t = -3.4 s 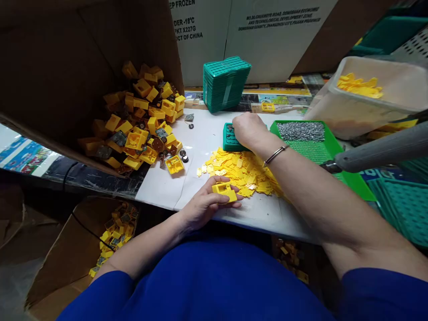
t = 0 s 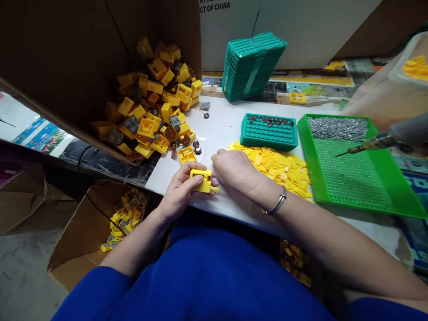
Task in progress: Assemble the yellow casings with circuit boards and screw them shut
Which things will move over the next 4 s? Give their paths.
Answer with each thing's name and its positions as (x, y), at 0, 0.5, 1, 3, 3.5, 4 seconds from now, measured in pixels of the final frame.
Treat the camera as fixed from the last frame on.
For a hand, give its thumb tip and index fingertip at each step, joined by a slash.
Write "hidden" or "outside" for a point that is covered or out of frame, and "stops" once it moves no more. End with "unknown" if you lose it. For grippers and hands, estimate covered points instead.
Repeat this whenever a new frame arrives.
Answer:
yellow plastic casing: (201, 180) (239, 187) (257, 194) (308, 204) stops
grey electric screwdriver: (403, 133) (403, 133) (403, 133) outside hidden hidden
small flat yellow cover: hidden (252, 186) (271, 192) hidden hidden hidden
left hand: (205, 175)/(203, 170) (246, 181)/(243, 177) (266, 188)/(260, 184) (349, 208)/(311, 200) (346, 207)/(311, 200) (314, 205)/(309, 197)
right hand: (216, 164)/(214, 167) (260, 189)/(255, 187) (284, 201)/(272, 196) outside unknown

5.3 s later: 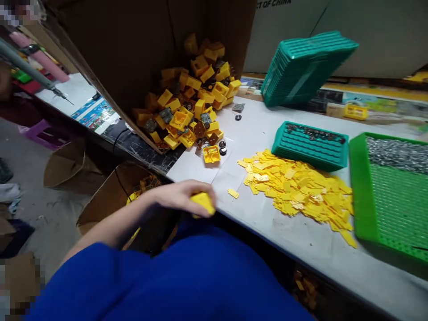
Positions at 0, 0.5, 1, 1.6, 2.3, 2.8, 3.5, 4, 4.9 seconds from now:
yellow plastic casing: (211, 155) (210, 155) (204, 98) (279, 173) (265, 216) (291, 224) (286, 210) (282, 215) (286, 201)
small circuit board with wired speaker: hidden hidden (215, 131) (250, 168) (283, 202) (299, 209) (308, 204) (320, 211) (283, 226)
left hand: (211, 222)/(212, 212) (209, 172)/(209, 164) (200, 70)/(214, 89) (285, 185)/(272, 185) (259, 229)/(270, 201) (292, 243)/(289, 213) (303, 227)/(288, 201) (294, 233)/(290, 211) (299, 214)/(291, 191)

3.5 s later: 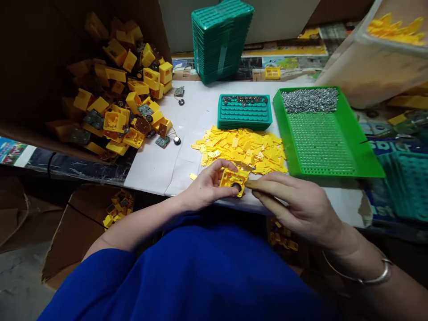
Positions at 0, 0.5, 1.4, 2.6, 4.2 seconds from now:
yellow plastic casing: (233, 181) (229, 188) (230, 173) (229, 181) (259, 185)
grey electric screwdriver: (319, 132) (319, 132) (319, 132) (319, 132) outside
small circuit board with wired speaker: (246, 169) (255, 172) (235, 196) (232, 180) (254, 186)
left hand: (246, 191)/(234, 172) (239, 200)/(237, 180) (239, 182)/(235, 162) (237, 186)/(243, 171) (260, 185)/(261, 177)
right hand: (257, 191)/(244, 188) (256, 179)/(254, 162) (247, 205)/(237, 203) (239, 180)/(228, 170) outside

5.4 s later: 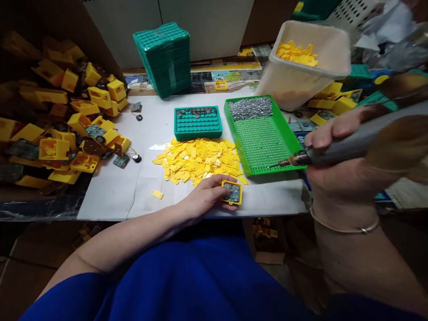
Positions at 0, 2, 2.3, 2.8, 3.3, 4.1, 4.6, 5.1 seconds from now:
yellow plastic casing: (231, 193) (191, 191) (186, 190) (179, 190) (174, 187) (179, 186) (179, 188) (176, 186)
grey electric screwdriver: (368, 140) (283, 86) stops
silver button battery: hidden hidden hidden hidden (174, 182) (181, 183) (185, 183) hidden
left hand: (233, 193)/(237, 183) (199, 182)/(198, 181) (185, 180)/(195, 180) (173, 178)/(179, 176) (185, 200)/(179, 175) (185, 199)/(184, 176) stops
right hand: (409, 124)/(347, 132) (218, 139)/(221, 131) (211, 116)/(208, 117) (209, 115)/(211, 118) (176, 182)/(174, 183) (182, 187)/(187, 189) (186, 185)/(192, 188) (193, 190)/(182, 188)

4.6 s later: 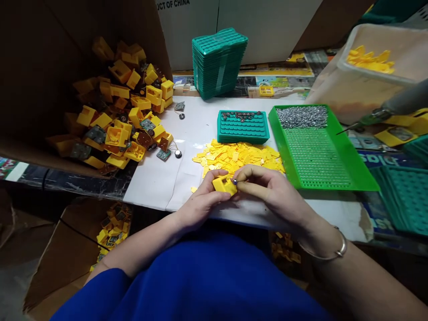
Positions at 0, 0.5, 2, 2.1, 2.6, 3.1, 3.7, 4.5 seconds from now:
yellow plastic casing: (225, 185) (222, 183) (226, 189) (226, 190) (227, 186) (224, 184) (217, 192) (191, 180)
left hand: (232, 195)/(227, 174) (233, 194)/(230, 175) (228, 187)/(227, 179) (229, 187)/(227, 179) (233, 194)/(227, 174) (234, 197)/(227, 176) (223, 196)/(223, 184) (195, 176)/(192, 171)
right hand: (235, 184)/(240, 188) (238, 190)/(228, 186) (257, 115)/(256, 116) (259, 115)/(256, 116) (239, 176)/(234, 174) (229, 187)/(229, 191) (220, 187)/(226, 182) (215, 186)/(214, 183)

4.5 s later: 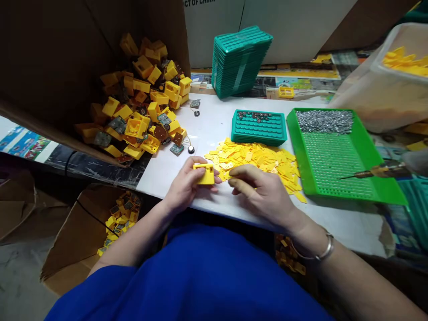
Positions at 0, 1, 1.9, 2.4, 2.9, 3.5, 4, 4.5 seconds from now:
yellow plastic casing: (204, 174) (249, 191) (256, 193) (258, 199) (284, 203) (289, 202) (288, 201) (286, 199)
grey electric screwdriver: (405, 167) (405, 167) (405, 167) (405, 167) hidden outside outside hidden
left hand: (209, 170)/(205, 165) (254, 186)/(253, 182) (262, 200)/(264, 188) (264, 208)/(270, 200) (313, 207)/(289, 200) (317, 203)/(294, 199) (315, 202)/(293, 199) (299, 198)/(292, 193)
right hand: (227, 182)/(225, 180) (263, 196)/(265, 197) (262, 193)/(259, 182) (258, 197)/(256, 193) outside outside outside unknown

